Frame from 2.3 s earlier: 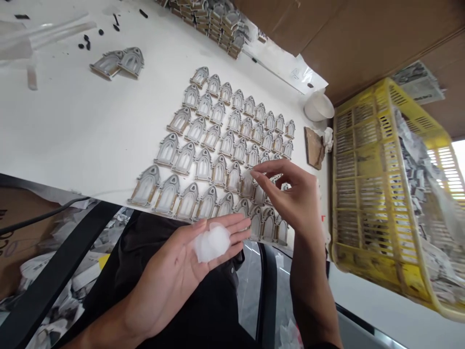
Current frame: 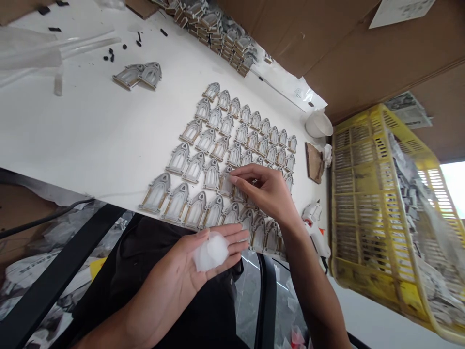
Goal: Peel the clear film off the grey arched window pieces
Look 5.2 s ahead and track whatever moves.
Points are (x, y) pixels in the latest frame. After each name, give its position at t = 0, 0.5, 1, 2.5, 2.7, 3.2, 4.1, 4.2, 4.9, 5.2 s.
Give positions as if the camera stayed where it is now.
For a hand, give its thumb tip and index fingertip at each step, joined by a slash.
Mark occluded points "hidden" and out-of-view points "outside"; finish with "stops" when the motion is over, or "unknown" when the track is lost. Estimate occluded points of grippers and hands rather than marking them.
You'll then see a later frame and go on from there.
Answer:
stack of translucent white film pieces: (211, 253) (210, 251) (205, 247) (203, 249) (202, 249) (201, 250) (196, 246) (194, 246) (189, 242) (187, 244)
clear film piece: hidden hidden hidden hidden hidden hidden (198, 227) (198, 224) (212, 171) (208, 171)
left hand: (212, 223)/(240, 227) (211, 221)/(238, 225) (202, 219)/(224, 223) (202, 218)/(231, 221) (202, 219)/(232, 223) (202, 219)/(232, 223) (193, 215)/(215, 215) (192, 215)/(215, 217) (187, 212)/(222, 215) (184, 212)/(221, 215)
right hand: (231, 178)/(228, 176) (239, 175)/(237, 171) (212, 246)/(201, 221) (219, 174)/(219, 170) (216, 173)/(217, 169) (216, 174)/(213, 168) (199, 236)/(194, 222) (197, 230)/(196, 219) (221, 166)/(219, 162) (219, 166)/(216, 165)

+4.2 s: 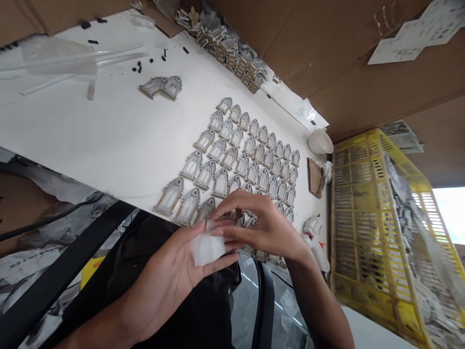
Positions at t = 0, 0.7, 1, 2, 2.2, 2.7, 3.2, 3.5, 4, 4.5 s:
stack of translucent white film pieces: (208, 248) (203, 245) (201, 246) (194, 240) stops
clear film piece: (212, 228) (225, 179) (221, 178) (202, 176) (202, 176) (203, 179) hidden hidden hidden hidden
clear film piece: hidden hidden hidden hidden hidden hidden (200, 221) (200, 183) (190, 168) (188, 167)
left hand: (207, 219)/(228, 222) (204, 215)/(234, 221) (202, 216)/(232, 221) (196, 212)/(222, 215) (196, 213)/(223, 216) (195, 209)/(224, 214) (193, 208)/(217, 204) (192, 206)/(221, 210) (194, 210)/(225, 214) (194, 210)/(224, 213)
right hand: (211, 234)/(210, 222) (233, 174)/(231, 171) (231, 174)/(228, 173) (209, 173)/(207, 169) (208, 172)/(207, 169) (213, 170)/(212, 162) (198, 233)/(192, 218) (205, 188)/(201, 181) (191, 162)/(192, 158) (189, 163)/(192, 160)

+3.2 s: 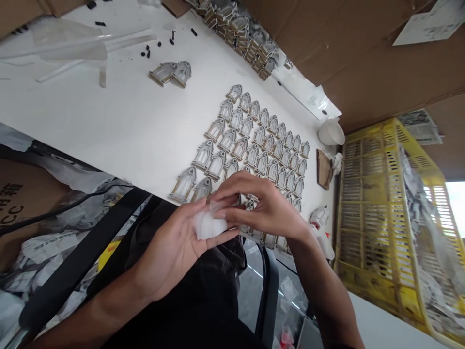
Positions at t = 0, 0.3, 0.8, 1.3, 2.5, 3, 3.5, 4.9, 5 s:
clear film piece: (216, 207) (215, 170) (202, 157) (200, 156) (202, 156) hidden hidden hidden hidden
clear film piece: hidden hidden hidden hidden (218, 160) (204, 149) (202, 152) (212, 128) (212, 128)
left hand: (208, 195)/(231, 192) (206, 193)/(234, 198) (208, 197)/(237, 201) (209, 196)/(236, 200) (206, 196)/(232, 199) stops
right hand: (213, 218)/(207, 204) (220, 175)/(216, 169) (203, 151)/(204, 147) (201, 152)/(203, 148) (219, 155)/(220, 152) (211, 142)/(206, 140) (209, 144)/(204, 143) (213, 122)/(214, 123) (212, 123)/(214, 123)

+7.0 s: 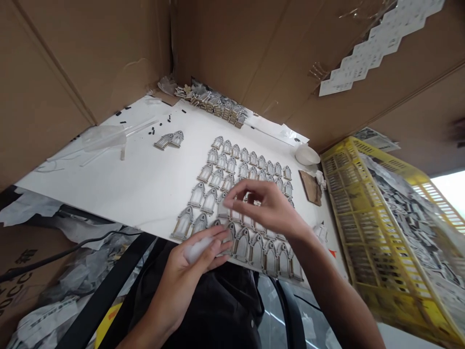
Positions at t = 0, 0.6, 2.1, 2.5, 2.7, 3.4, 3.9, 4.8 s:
stack of translucent white film pieces: (199, 249) (206, 248) (202, 250) (205, 252) (204, 252) (202, 255) (208, 262) (204, 257)
clear film piece: (225, 207) (216, 178) (229, 182) (228, 183) (228, 183) (231, 183) hidden hidden
clear film piece: hidden hidden hidden hidden hidden hidden (251, 203) (240, 187)
left hand: (220, 239)/(222, 227) (218, 238)/(225, 226) (223, 238)/(222, 232) (224, 240)/(224, 232) (224, 241)/(223, 233) (226, 243)/(223, 242) (225, 244)/(227, 239) (222, 245)/(225, 238)
right hand: (221, 204)/(224, 205) (217, 173)/(219, 172) (230, 175)/(231, 177) (229, 177)/(231, 179) (228, 177)/(231, 179) (227, 223)/(222, 213) (250, 198)/(248, 198) (241, 182)/(241, 183)

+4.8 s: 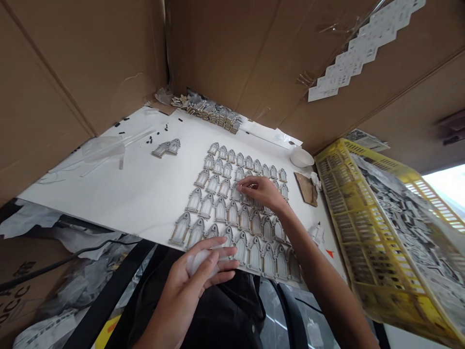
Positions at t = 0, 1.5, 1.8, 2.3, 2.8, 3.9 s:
stack of translucent white film pieces: (201, 262) (215, 272) (214, 272) (215, 275) (211, 276) (216, 276)
clear film piece: (236, 191) (239, 187) (238, 186) (226, 184) (208, 175) (246, 193)
left hand: (218, 249)/(222, 242) (221, 250)/(227, 248) (221, 249)/(226, 247) (220, 252)/(225, 249) (219, 249)/(225, 248) (223, 253)/(228, 252)
right hand: (237, 187)/(237, 188) (244, 181)/(240, 181) (245, 180)/(241, 179) (230, 178)/(225, 177) (213, 171)/(208, 168) (250, 189)/(247, 190)

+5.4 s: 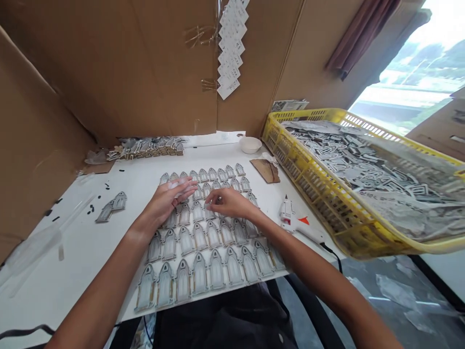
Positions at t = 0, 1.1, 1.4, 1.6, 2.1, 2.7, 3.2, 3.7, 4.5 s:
stack of translucent white film pieces: (174, 188) (192, 199) hidden hidden hidden hidden hidden hidden hidden
left hand: (193, 182)/(192, 179) (208, 195)/(209, 198) (198, 205)/(211, 202) (197, 212)/(211, 206) (199, 211)/(212, 205) (199, 212)/(212, 208) (199, 212)/(211, 206) (198, 211)/(209, 209) (203, 199)/(211, 200)
right hand: (209, 207)/(206, 205) (214, 183)/(214, 185) (225, 189)/(222, 190) (225, 195)/(221, 193) (223, 203)/(220, 204) (222, 205)/(218, 204) (225, 208)/(222, 205) (225, 207)/(222, 206) (226, 209)/(218, 207)

